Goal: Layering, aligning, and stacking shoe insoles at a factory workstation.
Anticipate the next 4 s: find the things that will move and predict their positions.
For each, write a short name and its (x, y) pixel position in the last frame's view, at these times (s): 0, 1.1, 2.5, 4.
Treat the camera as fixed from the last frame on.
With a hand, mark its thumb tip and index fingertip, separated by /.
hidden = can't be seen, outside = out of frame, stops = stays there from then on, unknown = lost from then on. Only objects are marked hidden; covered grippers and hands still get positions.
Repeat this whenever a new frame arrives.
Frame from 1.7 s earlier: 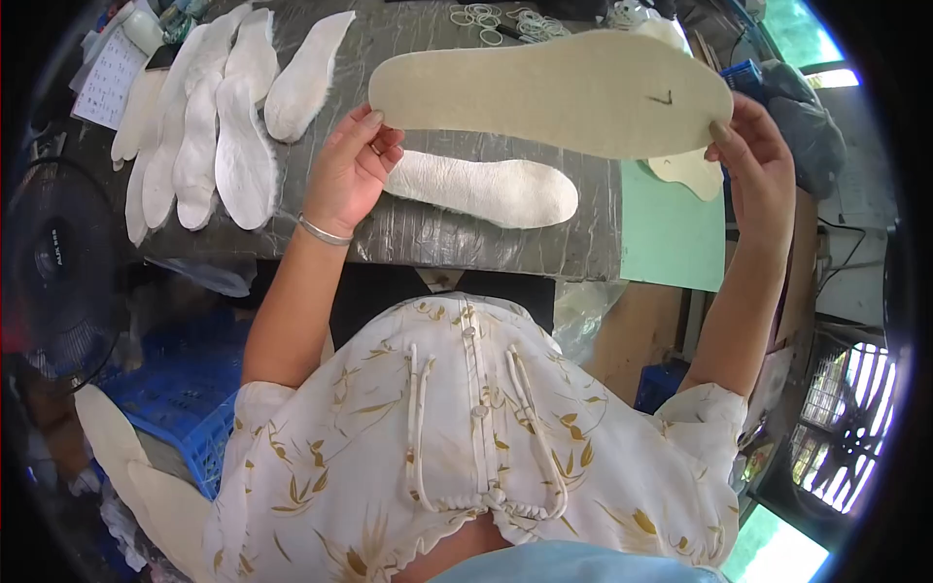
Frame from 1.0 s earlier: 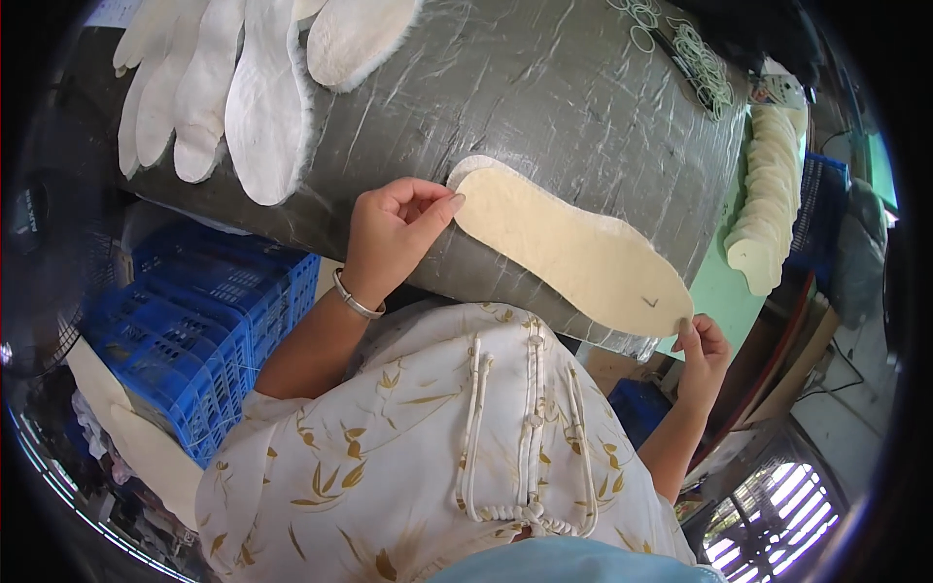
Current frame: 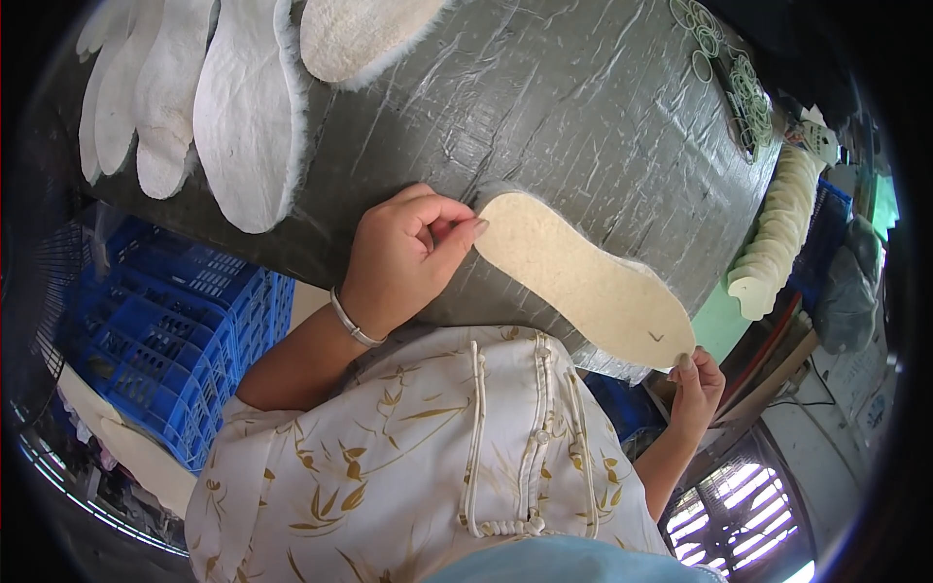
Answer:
beige insole marked L: (586, 284) (569, 282) (606, 278) (732, 399)
white fleece insole: (598, 248) (598, 248) hidden (670, 425)
left hand: (475, 228)/(466, 226) (424, 220)/(421, 216) (585, 321)/(636, 291) (686, 438)/(736, 321)
right hand: (685, 357)/(679, 359) (662, 338)/(658, 331) (650, 300)/(641, 298) (732, 422)/(748, 417)

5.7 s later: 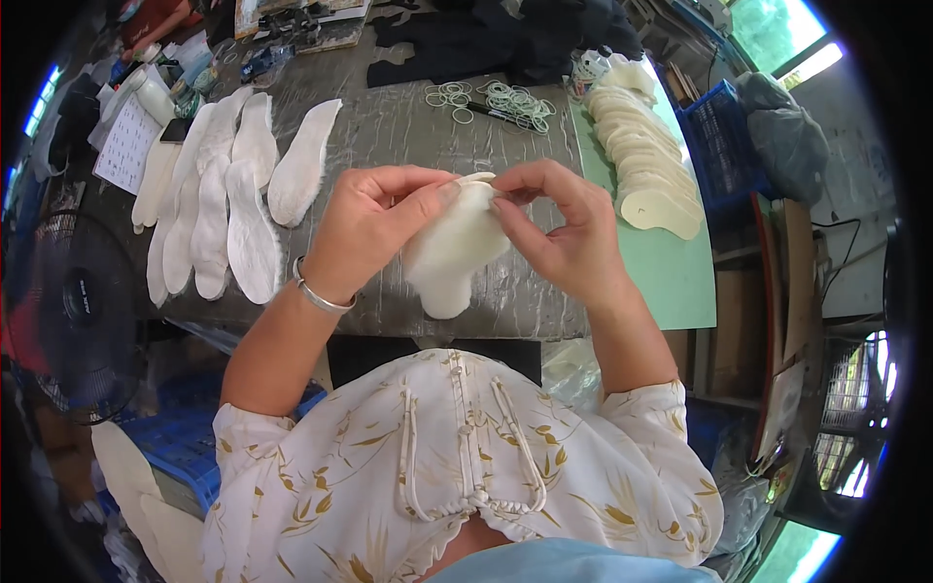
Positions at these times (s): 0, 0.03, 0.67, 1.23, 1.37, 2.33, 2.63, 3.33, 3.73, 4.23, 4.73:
beige insole marked L: (475, 178) (473, 177) (443, 190) (448, 201) (452, 201) (449, 191) (451, 187) (443, 185) (452, 247) (477, 231) (497, 233)
white fleece insole: (455, 245) (453, 245) (440, 227) (444, 230) (443, 227) (434, 216) (435, 215) (426, 212) (451, 226) (483, 221) (521, 229)
left hand: (444, 197)/(458, 189) (442, 196)/(455, 188) (391, 206)/(403, 193) (376, 184)/(389, 165) (374, 183)/(386, 163) (324, 154)/(338, 134) (326, 159)/(341, 137) (311, 149)/(329, 137) (363, 171)/(370, 172) (442, 235)/(439, 178) (505, 237)/(524, 225)
right hand: (498, 207)/(501, 185) (496, 207)/(500, 183) (483, 214)/(490, 207) (492, 218)/(495, 177) (488, 231)/(484, 205) (502, 223)/(489, 211) (498, 231)/(490, 221) (519, 243)/(509, 238) (529, 242)/(510, 245) (535, 252)/(517, 253) (549, 256)/(555, 242)

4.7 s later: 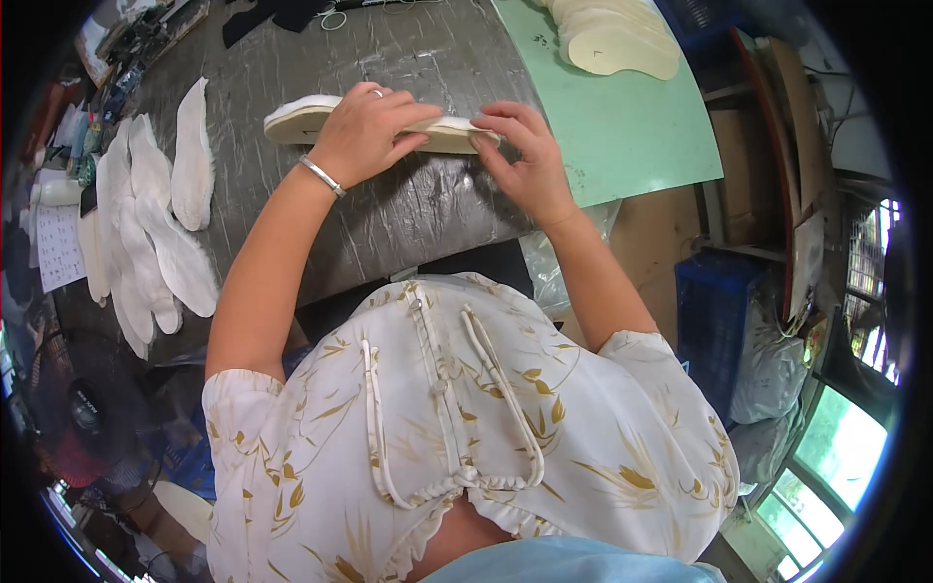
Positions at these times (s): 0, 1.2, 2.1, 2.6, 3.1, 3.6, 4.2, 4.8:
beige insole marked L: (405, 136) (247, 255) (284, 253) (286, 238) (280, 211) (307, 181) (323, 171) (353, 166)
white fleece insole: (434, 120) (288, 251) (321, 253) (320, 244) (322, 212) (344, 193) (349, 189) (361, 190)
left hand: (419, 136)/(437, 113) (281, 294)/(283, 253) (299, 274)/(302, 253) (299, 255)/(301, 242) (302, 236)/(290, 213) (314, 214)/(314, 202) (307, 215)/(306, 203) (305, 226)/(304, 211)
right hand: (482, 140)/(482, 121) (305, 243)/(281, 239) (330, 239)/(322, 222) (335, 232)/(325, 216) (344, 197)/(341, 176) (370, 171)/(359, 160) (391, 158)/(380, 136) (412, 161)/(395, 136)

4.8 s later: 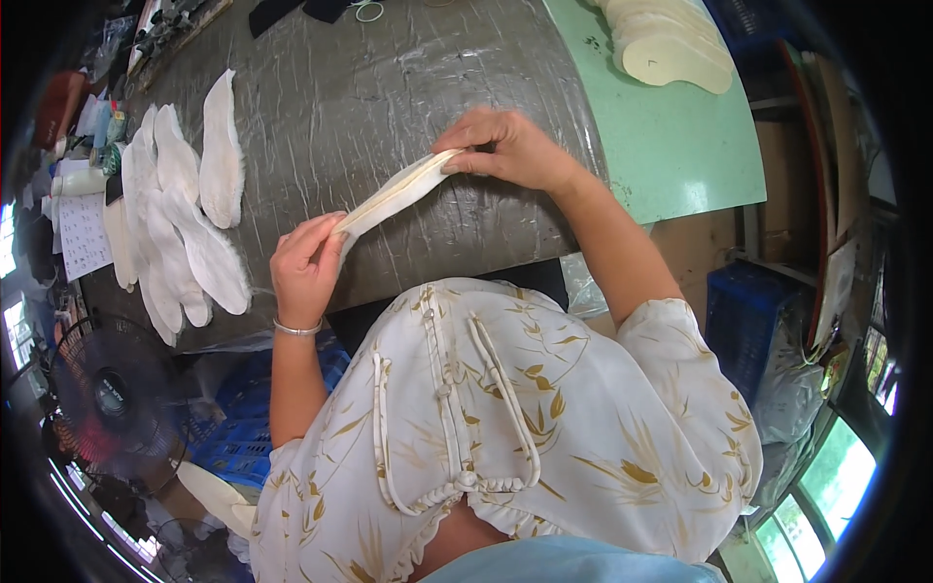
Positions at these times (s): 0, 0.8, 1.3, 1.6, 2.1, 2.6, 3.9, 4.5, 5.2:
beige insole marked L: (391, 187) (393, 173) (415, 177) (434, 61) (661, 75) (675, 72) (670, 82) stops
white fleece insole: (398, 200) (398, 199) (420, 194) (449, 69) hidden hidden hidden hidden hidden
white fleece insole: (220, 150) (220, 150) (220, 150) (220, 150) (220, 150) (220, 150) (370, 186) (404, 170) (461, 174)
beige insole marked L: (270, 537) (270, 537) (270, 537) (270, 537) (270, 537) (270, 537) (270, 537) (270, 537) (308, 561)
left hand: (339, 233)/(339, 218) (300, 220)/(299, 198) (356, 200)/(365, 180) (386, 149)/(380, 124) (459, 201)/(463, 172) (357, 221)/(348, 200) (372, 261)/(372, 244) (262, 435)/(251, 433) (304, 533)/(300, 536)
right hand: (453, 171)/(436, 143) (484, 180)/(464, 146) (479, 176)/(470, 158) (518, 142)/(545, 89) (706, 98)/(698, 81) (695, 75)/(698, 56) (490, 151)/(490, 153) (532, 121)/(538, 127) (549, 45)/(546, 48)

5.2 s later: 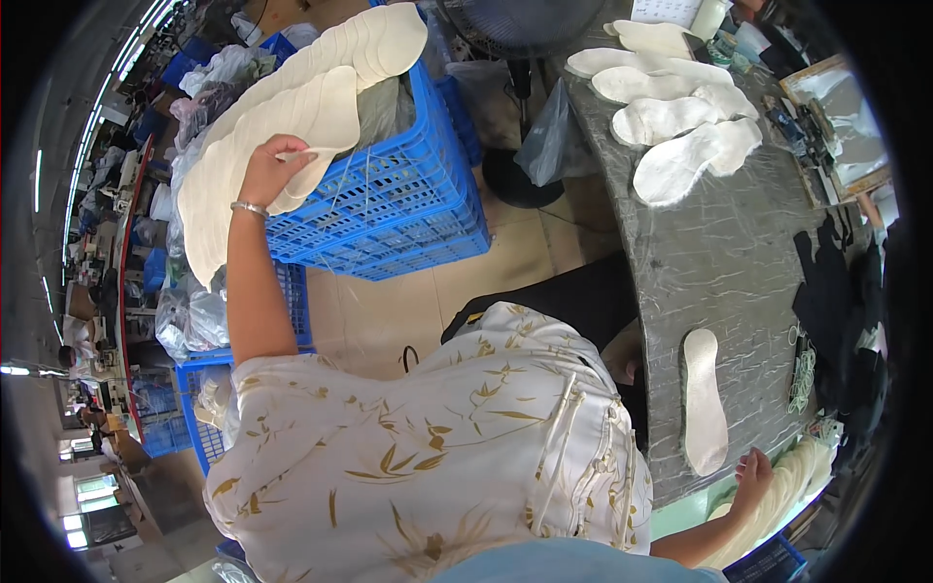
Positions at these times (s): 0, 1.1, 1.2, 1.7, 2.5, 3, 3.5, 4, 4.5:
beige insole marked L: (270, 157) (824, 200) (824, 334) (797, 408) (707, 436) (701, 425) (707, 441) (703, 419) (694, 427)

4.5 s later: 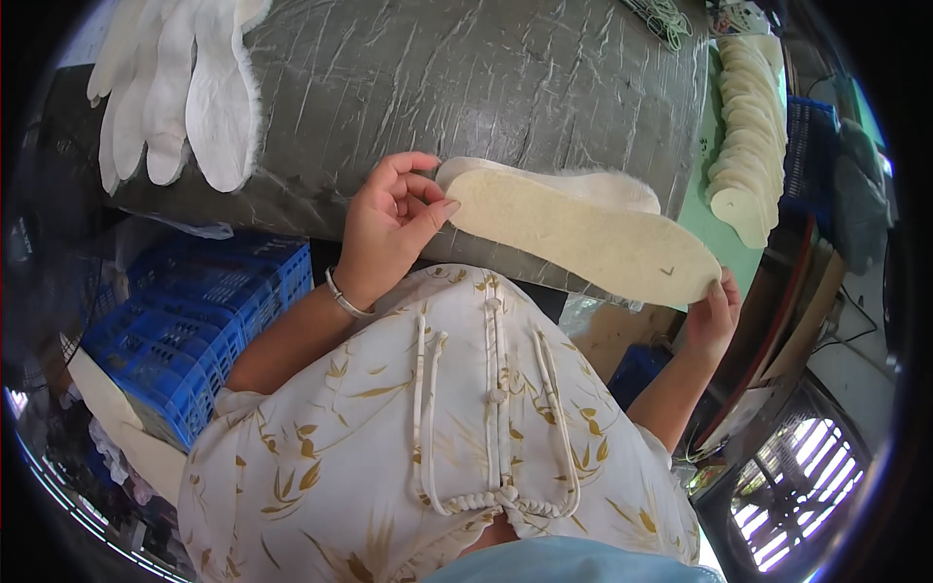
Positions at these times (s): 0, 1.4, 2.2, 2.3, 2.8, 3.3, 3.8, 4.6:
white fleece insole: (561, 185) (561, 185) (561, 185) (561, 185) (561, 185) (561, 185) (561, 185) (648, 211)
beige insole marked L: (583, 239) (575, 231) (562, 224) (557, 223) (550, 225) (550, 224) (553, 224) (592, 230)
left hand: (451, 208)/(438, 163) (441, 203)/(448, 172) (430, 206)/(430, 191) (425, 208)/(425, 195) (419, 213)/(420, 198) (411, 211)/(409, 197) (401, 210)/(399, 198) (665, 216)/(645, 213)
right hand: (714, 285)/(706, 283) (723, 297)/(717, 288) (695, 254)/(688, 250) (684, 244)/(674, 243) (667, 241)/(660, 243) (656, 239)/(652, 238) (646, 243)/(645, 241) (657, 254)/(671, 245)

